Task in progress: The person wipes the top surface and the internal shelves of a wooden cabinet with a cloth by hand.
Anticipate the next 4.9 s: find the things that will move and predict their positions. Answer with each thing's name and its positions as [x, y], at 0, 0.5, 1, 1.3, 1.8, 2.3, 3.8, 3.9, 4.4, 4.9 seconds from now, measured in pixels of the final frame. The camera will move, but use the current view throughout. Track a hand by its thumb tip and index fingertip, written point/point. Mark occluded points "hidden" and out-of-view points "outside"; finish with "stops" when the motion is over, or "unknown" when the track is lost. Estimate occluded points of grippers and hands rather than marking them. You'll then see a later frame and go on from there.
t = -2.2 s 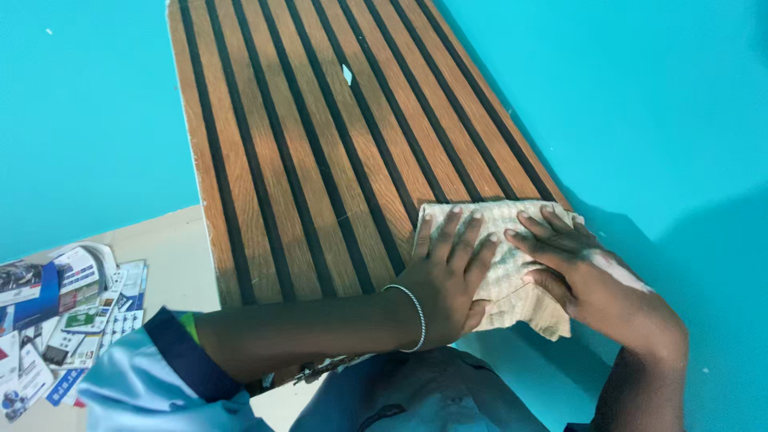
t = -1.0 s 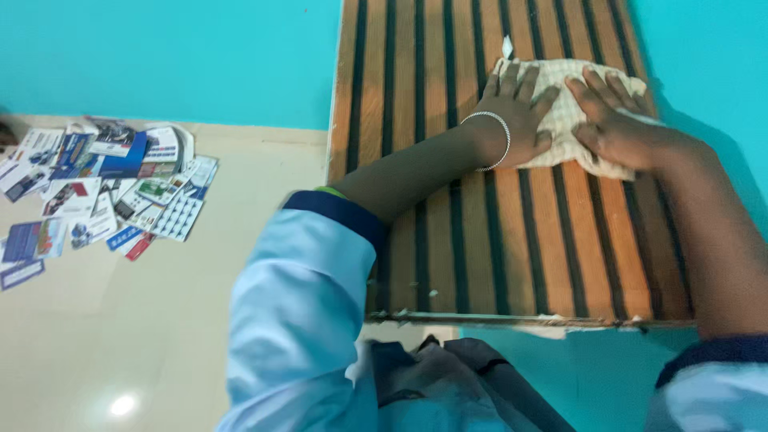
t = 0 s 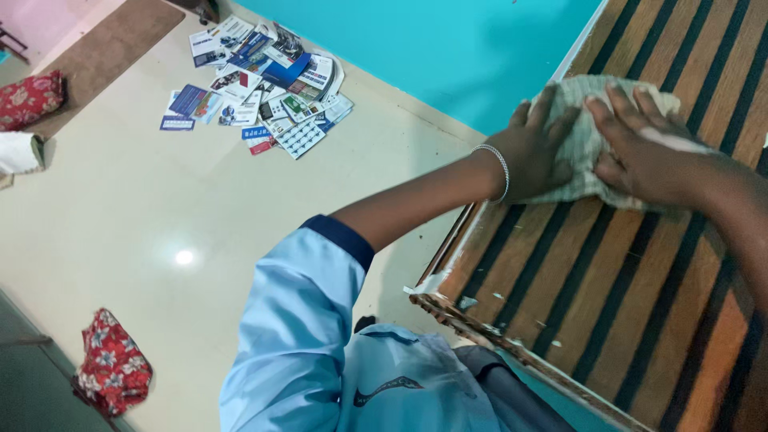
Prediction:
beige checked cleaning cloth: [594, 142] [570, 307] [639, 115] [651, 121] [526, 283] [749, 152] [657, 356] [574, 311] [483, 238] [467, 264]
left hand: [574, 173]/[574, 107] [523, 344]/[557, 273] [627, 137]/[631, 77] [632, 137]/[648, 79] [478, 287]/[540, 257] [720, 167]/outside [587, 336]/[691, 332] [515, 303]/[608, 293] [473, 234]/[485, 237] [441, 257]/[462, 258]
right hand: [594, 167]/[592, 100] [571, 352]/[572, 280] [639, 137]/[648, 77] [655, 140]/[672, 92] [514, 320]/[559, 256] [743, 172]/outside [638, 382]/[701, 352] [551, 342]/[611, 310] [427, 245]/[495, 233] [419, 274]/[475, 258]

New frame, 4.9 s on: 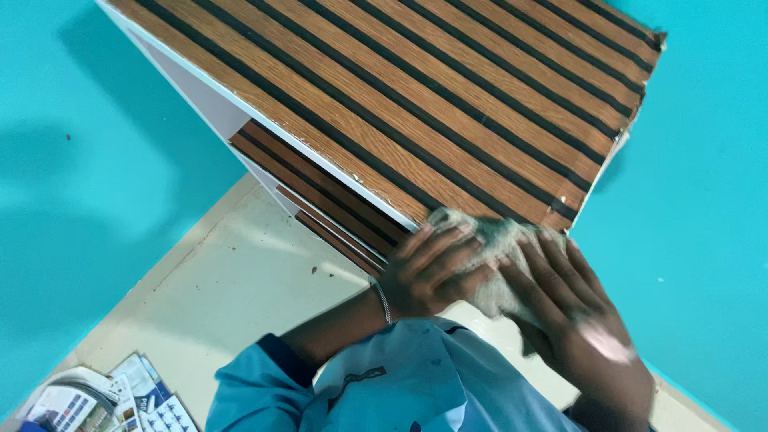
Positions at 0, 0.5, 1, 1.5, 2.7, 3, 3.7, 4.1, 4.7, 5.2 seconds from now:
beige checked cleaning cloth: [498, 264] [463, 233] [295, 113] [357, 158] [291, 118] [141, 5] [196, 32] outside [304, 107] [328, 122]
left hand: [479, 286]/[492, 268] [433, 252]/[449, 236] [272, 126]/[285, 113] [334, 178]/[345, 149] [284, 147]/[293, 120] [116, 19]/outside [82, 45]/[97, 15] [83, 57]/[101, 20] [132, 157]/[191, 129] [296, 132]/[321, 96]
right hand: [506, 315]/[505, 257] [468, 290]/[466, 236] [304, 139]/[296, 105] [358, 177]/[363, 149] [272, 136]/[291, 116] [155, 39]/[146, 3] [146, 52]/[229, 43] [116, 26]/outside [295, 133]/[330, 103] [320, 171]/[339, 128]

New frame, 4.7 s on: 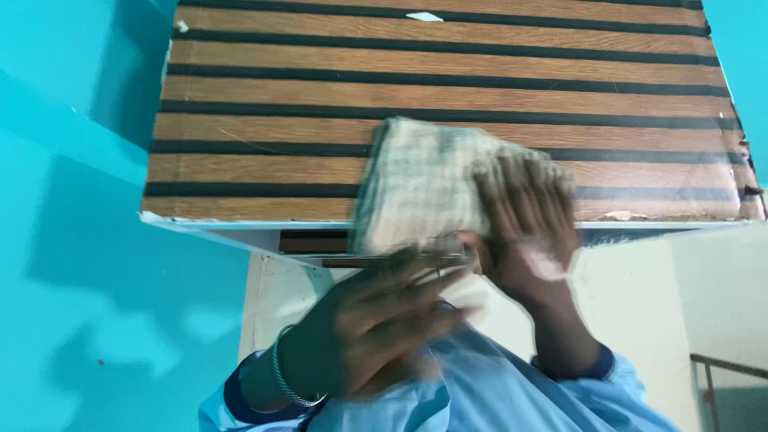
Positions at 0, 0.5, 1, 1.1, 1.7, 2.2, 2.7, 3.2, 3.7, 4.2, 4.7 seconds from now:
beige checked cleaning cloth: [454, 190] [491, 189] [504, 183] [419, 175] [341, 49] [241, 92] outside [462, 109] outside [591, 155] outside
left hand: [440, 371]/[461, 299] [458, 217]/[475, 170] [513, 198]/[492, 133] [419, 205]/[399, 141] [324, 64]/[330, 4] [222, 113]/[226, 54] outside [437, 137]/[441, 75] outside [564, 182]/[578, 116] outside
right hand: [462, 219]/[483, 170] [510, 236]/[512, 187] [530, 214]/[510, 135] [448, 205]/[426, 128] [346, 72]/[341, 1] [264, 116]/[240, 39] outside [497, 142]/[467, 64] outside [620, 200]/[607, 116] outside

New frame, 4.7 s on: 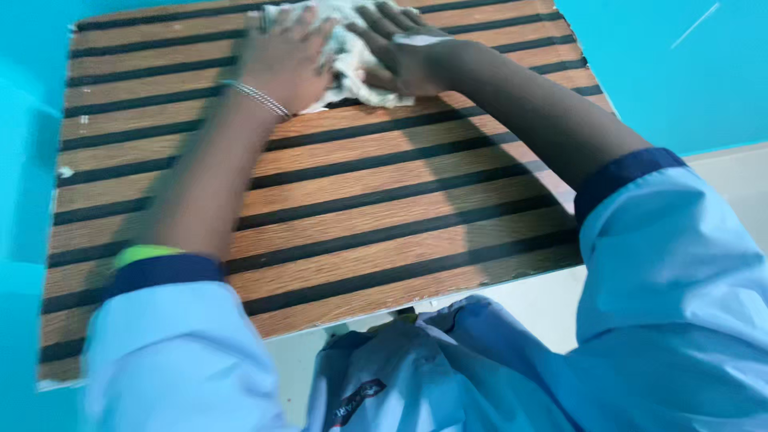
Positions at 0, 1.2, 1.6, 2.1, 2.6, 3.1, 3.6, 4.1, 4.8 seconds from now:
beige checked cleaning cloth: [342, 54] [81, 347] [258, 315] [527, 261] [420, 275] [286, 96] [316, 208] [160, 99] [360, 230]
left hand: [332, 66]/[333, 13] [72, 388]/[68, 353] [232, 367]/[243, 311] [490, 298]/[518, 251] [400, 316]/[403, 252] [263, 116]/[268, 70] [282, 265]/[300, 208] [146, 123]/[149, 76] [323, 269]/[357, 213]
right hand: [361, 76]/[349, 18] [78, 396]/[48, 355] [281, 327]/[266, 300] [534, 314]/[541, 249] [463, 295]/[419, 235] [313, 107]/[280, 54] [357, 248]/[329, 186] [177, 106]/[150, 56] [404, 271]/[378, 194]

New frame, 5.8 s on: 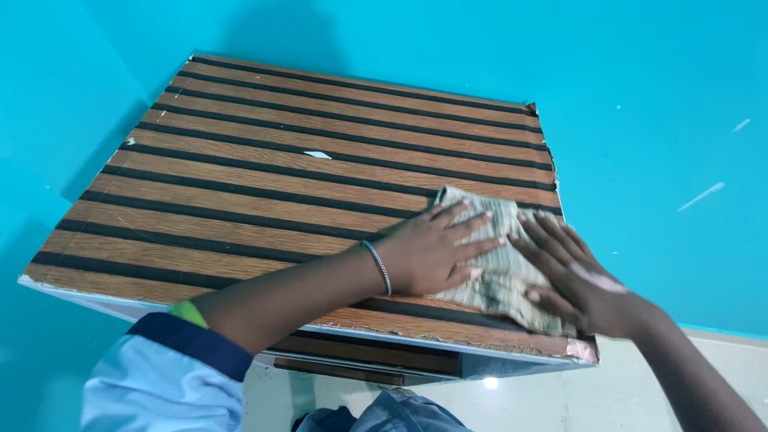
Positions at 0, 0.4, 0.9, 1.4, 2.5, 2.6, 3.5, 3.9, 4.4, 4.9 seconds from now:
beige checked cleaning cloth: [504, 258] [437, 307] [144, 286] [266, 363] [289, 392] [301, 354] [412, 337] [252, 314] [417, 299] [324, 340]
left hand: [477, 271]/[502, 237] [395, 367]/[435, 313] [123, 299]/[129, 291] [240, 393]/[256, 370] [264, 412]/[266, 382] [277, 364]/[275, 349] [402, 349]/[400, 316] [259, 332]/[244, 307] [420, 308]/[421, 283] [317, 354]/[319, 331]
right hand: [531, 291]/[518, 229] [452, 362]/[452, 293] [175, 309]/[157, 274] [280, 388]/[263, 360] [320, 424]/[301, 390] [323, 385]/[315, 351] [422, 337]/[428, 315] [251, 310]/[245, 291] [415, 296]/[415, 276] [324, 334]/[331, 311]

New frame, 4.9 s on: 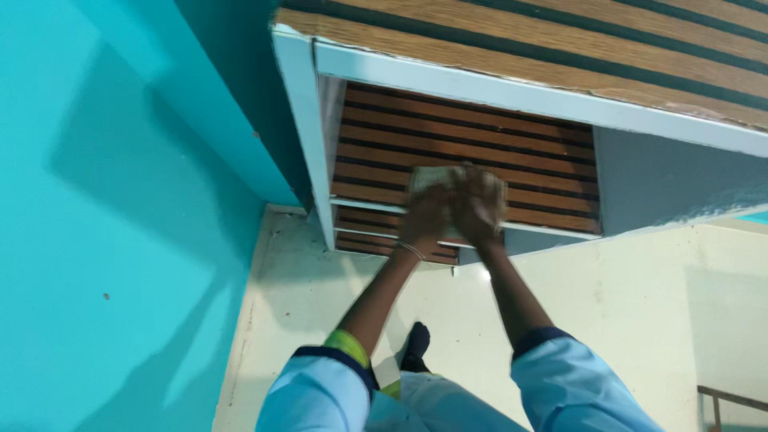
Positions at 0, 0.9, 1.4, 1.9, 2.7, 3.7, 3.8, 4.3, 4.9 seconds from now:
beige checked cleaning cloth: [454, 199] [558, 205] [473, 189] [379, 171] [555, 211] [405, 183] [442, 193] [491, 193] [343, 179]
left hand: [447, 213]/[447, 190] [557, 204]/[560, 184] [478, 153]/[471, 139] [377, 190]/[366, 162] [554, 192]/[553, 177] [398, 197]/[393, 171] [440, 201]/[441, 180] [481, 201]/[480, 185] [347, 214]/[318, 183]
right hand: [454, 192]/[458, 169] [559, 199]/[567, 177] [490, 143]/[494, 126] [376, 172]/[372, 146] [557, 186]/[566, 166] [404, 187]/[402, 160] [440, 197]/[442, 170] [490, 195]/[490, 167] [361, 172]/[368, 152]

